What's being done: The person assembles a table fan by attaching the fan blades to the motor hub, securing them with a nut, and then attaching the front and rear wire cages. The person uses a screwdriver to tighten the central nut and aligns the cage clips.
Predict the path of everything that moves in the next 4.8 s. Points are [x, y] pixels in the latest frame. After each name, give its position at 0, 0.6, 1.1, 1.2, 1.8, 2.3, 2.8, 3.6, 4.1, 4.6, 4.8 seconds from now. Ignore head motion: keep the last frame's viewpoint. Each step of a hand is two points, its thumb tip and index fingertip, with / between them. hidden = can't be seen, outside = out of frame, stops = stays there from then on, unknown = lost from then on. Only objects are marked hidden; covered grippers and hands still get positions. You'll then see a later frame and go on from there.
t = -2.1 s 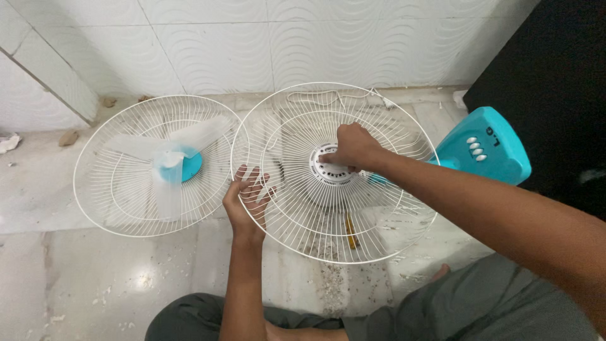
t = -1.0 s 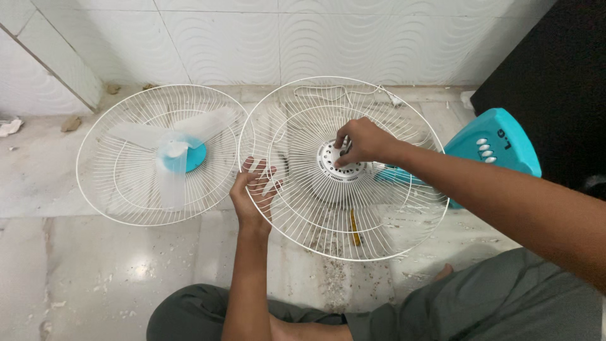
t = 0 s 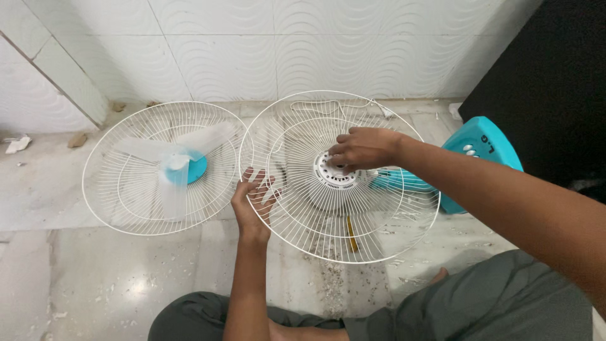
right hand: [344, 175]/[324, 163] [332, 172]/[339, 159] [330, 164]/[346, 158] [329, 165]/[344, 157] [344, 176]/[327, 165] [344, 175]/[331, 161] [335, 173]/[336, 158] [350, 178]/[321, 169] [349, 175]/[330, 171] [343, 176]/[329, 167] [342, 177]/[328, 166]

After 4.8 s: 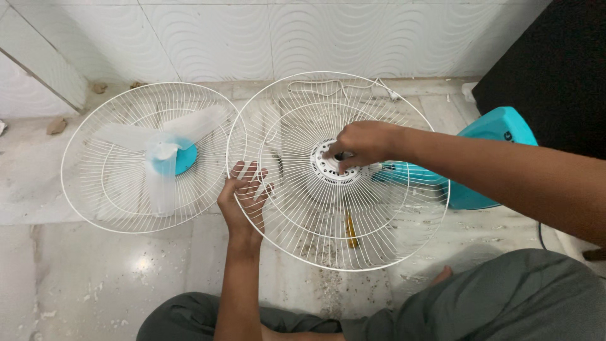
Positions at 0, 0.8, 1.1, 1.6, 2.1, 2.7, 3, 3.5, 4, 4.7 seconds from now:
translucent three-blade fan rotor: [163, 150] [163, 150] [163, 150] [163, 150] [160, 153] [161, 100] [289, 128] [375, 146] [373, 139] [367, 140]
left hand: [243, 181]/[243, 162] [242, 182]/[242, 162] [238, 173]/[242, 163] [149, 202]/[136, 197] [182, 199]/[145, 192] [183, 188]/[158, 164] [266, 218]/[251, 186] [326, 218]/[322, 192] [323, 183]/[324, 163] [318, 184]/[317, 163]
right hand: [341, 171]/[326, 159] [332, 173]/[330, 155] [331, 174]/[329, 150] [363, 190]/[370, 160] [361, 195]/[373, 170] [369, 193]/[375, 167] [371, 194]/[389, 149] [470, 158]/[496, 120] [450, 157]/[467, 132] [438, 160]/[453, 138]

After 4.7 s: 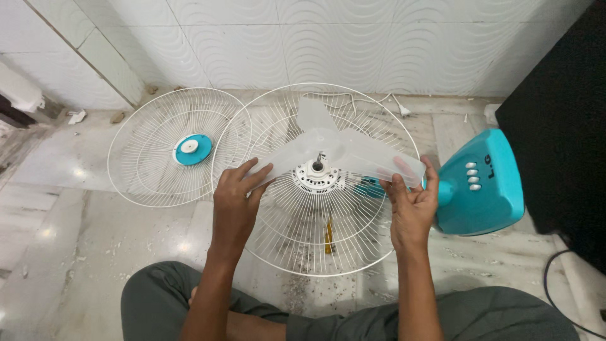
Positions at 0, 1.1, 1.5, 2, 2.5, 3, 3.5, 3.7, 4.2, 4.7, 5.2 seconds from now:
translucent three-blade fan rotor: [321, 149] [320, 153] [319, 156] [319, 157] [319, 159] [318, 161] [319, 160] [320, 161] [320, 161] [320, 161] [303, 156]
left hand: [270, 183]/[270, 165] [267, 192]/[267, 175] [270, 207]/[271, 184] [272, 211]/[271, 187] [272, 212]/[272, 189] [270, 215]/[272, 190] [284, 207]/[257, 175] [283, 207]/[256, 176] [282, 208]/[255, 177] [267, 215]/[246, 173] [181, 199]/[178, 175]
right hand: [396, 176]/[422, 156] [401, 177]/[425, 156] [396, 182]/[418, 163] [392, 185]/[415, 166] [390, 188]/[414, 170] [387, 189]/[415, 171] [396, 179]/[400, 199] [400, 175]/[407, 190] [385, 182]/[389, 187] [334, 198]/[339, 203] [372, 176]/[373, 182]

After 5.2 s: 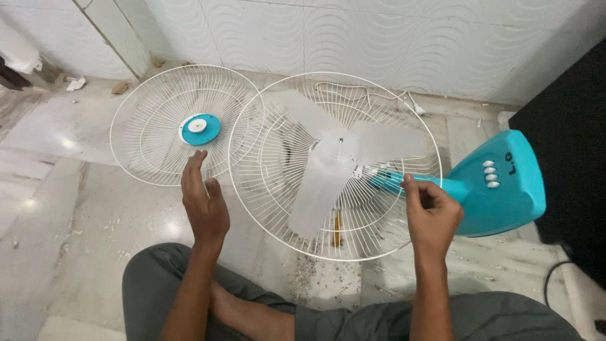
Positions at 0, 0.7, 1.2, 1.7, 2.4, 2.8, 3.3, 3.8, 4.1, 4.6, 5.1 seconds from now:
white blade cap nut: [197, 125] [197, 125] [204, 125] [203, 116] [315, 168] [327, 153] [336, 138] stops
left hand: [211, 179]/[205, 153] [216, 138]/[199, 128] [222, 139]/[215, 131] [201, 117]/[195, 108] [319, 175]/[322, 153] [309, 178]/[307, 151] [307, 181]/[308, 155] stops
right hand: [407, 177]/[406, 182] [394, 196]/[401, 188] [398, 207]/[405, 196] [386, 206]/[392, 199] [320, 197]/[317, 166] [336, 173]/[326, 154] [349, 146]/[335, 132] [349, 145]/[336, 133] [347, 143]/[337, 135] [342, 145]/[341, 134] [332, 142]/[350, 141]

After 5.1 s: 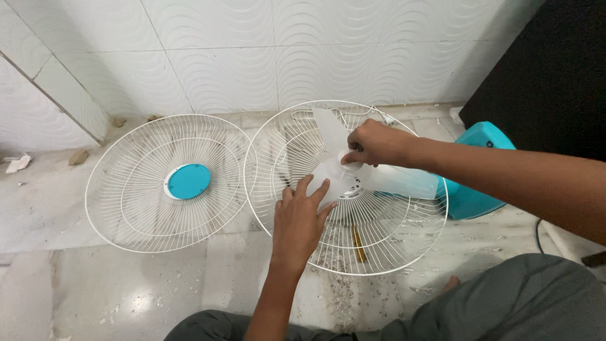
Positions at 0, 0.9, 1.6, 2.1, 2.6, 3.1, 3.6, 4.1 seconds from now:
right hand: [346, 163]/[361, 159] [363, 161]/[351, 138] [355, 165]/[354, 152] [360, 161]/[352, 160] [354, 163]/[359, 152] [361, 161]/[352, 155] [364, 156]/[348, 157] [349, 161]/[364, 158]

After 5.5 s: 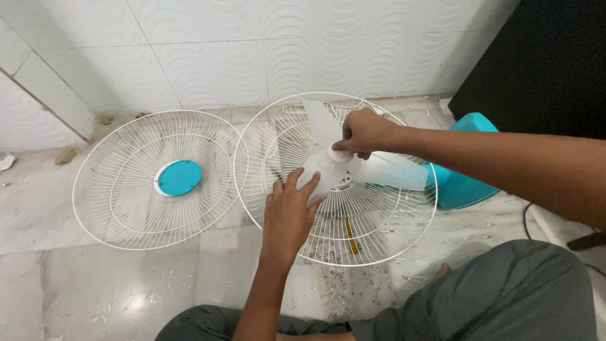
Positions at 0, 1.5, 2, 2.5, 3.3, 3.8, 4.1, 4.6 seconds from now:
right hand: [337, 149]/[353, 147] [339, 153]/[353, 151] [348, 147]/[347, 147] [348, 146]/[333, 148] [345, 154]/[341, 146] [351, 149]/[349, 148] [346, 155]/[322, 133] [343, 157]/[342, 145]

